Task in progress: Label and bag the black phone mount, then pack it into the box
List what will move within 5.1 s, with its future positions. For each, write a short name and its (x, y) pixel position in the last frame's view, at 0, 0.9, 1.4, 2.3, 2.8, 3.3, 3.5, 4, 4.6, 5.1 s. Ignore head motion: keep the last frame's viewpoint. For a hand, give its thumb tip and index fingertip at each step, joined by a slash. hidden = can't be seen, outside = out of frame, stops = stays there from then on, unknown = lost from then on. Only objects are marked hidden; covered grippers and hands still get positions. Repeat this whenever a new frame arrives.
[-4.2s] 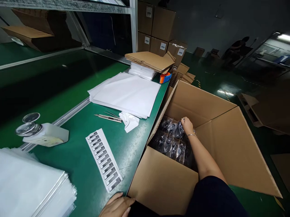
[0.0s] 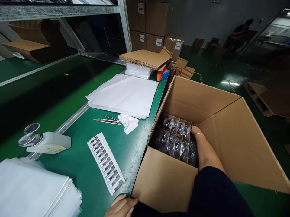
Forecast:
bagged black phone mount: (193, 143) (199, 129) (195, 127) hidden hidden hidden hidden hidden (194, 131) (194, 131)
open cardboard box: (190, 145) (190, 145) (190, 145) (190, 145) (190, 145) (190, 145) (190, 145) (190, 145) (190, 145) (195, 128)
right hand: (188, 129)/(189, 128) (197, 119)/(193, 118) (198, 119)/(199, 120) unknown

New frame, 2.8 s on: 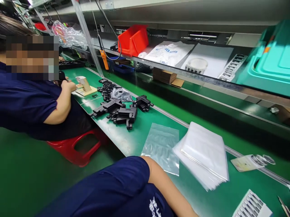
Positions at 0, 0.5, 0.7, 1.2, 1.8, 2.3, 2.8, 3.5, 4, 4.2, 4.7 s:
left hand: (191, 189)/(189, 188) (170, 174)/(178, 174) (168, 175)/(177, 174) (167, 166)/(177, 174) (197, 184)/(206, 190) unknown

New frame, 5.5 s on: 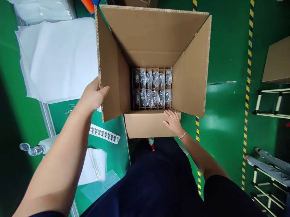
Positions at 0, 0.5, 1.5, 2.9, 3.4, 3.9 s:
open cardboard box: (153, 78) (154, 78) (155, 76) (155, 79) (156, 80) (159, 88)
left hand: (108, 88)/(110, 82) (111, 77)/(108, 67) (105, 73)/(104, 69) (102, 72)/(103, 65) (102, 73)/(103, 66) (105, 75)/(105, 66)

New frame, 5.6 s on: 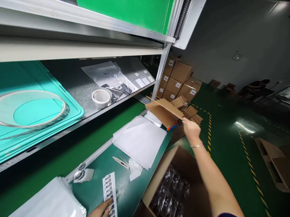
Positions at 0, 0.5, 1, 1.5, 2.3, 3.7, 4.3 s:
notched cardboard sheet: (169, 108) (262, 182) (240, 178) (232, 176) (228, 175) (230, 175) (232, 174)
open cardboard box: (174, 184) (183, 204) (180, 203) (178, 193) stops
left hand: (113, 207)/(118, 202) (160, 175)/(154, 164) (161, 168)/(158, 168) (157, 163)/(154, 164) (158, 164)/(155, 165) (147, 174)/(149, 158) (150, 176)/(150, 158)
right hand: (184, 122)/(184, 119) outside outside/(226, 210) (232, 216)/(227, 209) (232, 216)/(227, 211) outside/(227, 208) outside/(227, 210)

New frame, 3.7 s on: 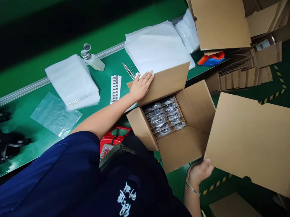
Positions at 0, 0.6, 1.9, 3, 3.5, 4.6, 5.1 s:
notched cardboard sheet: (253, 140) (258, 141) (258, 142) hidden (263, 141) (272, 144) (283, 149)
open cardboard box: (169, 119) (173, 122) (186, 129) (196, 120) (195, 116) (192, 100) (185, 89)
left hand: (147, 89)/(154, 75) (149, 92)/(155, 74) (156, 96)/(158, 77) (158, 94)/(155, 76) (153, 93)/(156, 77) stops
right hand: (208, 158)/(210, 153) (208, 159)/(208, 154) (206, 159)/(204, 154) unknown

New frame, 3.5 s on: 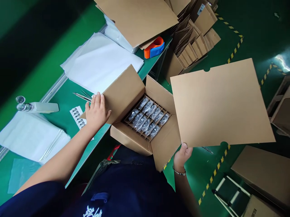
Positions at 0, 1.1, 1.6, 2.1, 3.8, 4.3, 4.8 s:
notched cardboard sheet: (221, 104) (225, 107) (227, 110) (164, 138) (150, 123) (149, 120) (138, 123)
open cardboard box: (146, 116) (144, 120) (141, 121) (155, 129) stops
left hand: (110, 109)/(102, 94) (107, 109)/(101, 93) (107, 110)/(101, 95) (122, 125)/(128, 125) (135, 119)/(134, 115) (135, 124)/(136, 118) (123, 140)/(126, 137)
right hand: (184, 144)/(183, 144) (183, 142)/(184, 146) (215, 159)/(213, 154) (195, 201)/(195, 189) (160, 128)/(166, 127) (147, 131)/(155, 124) (143, 104)/(145, 107)

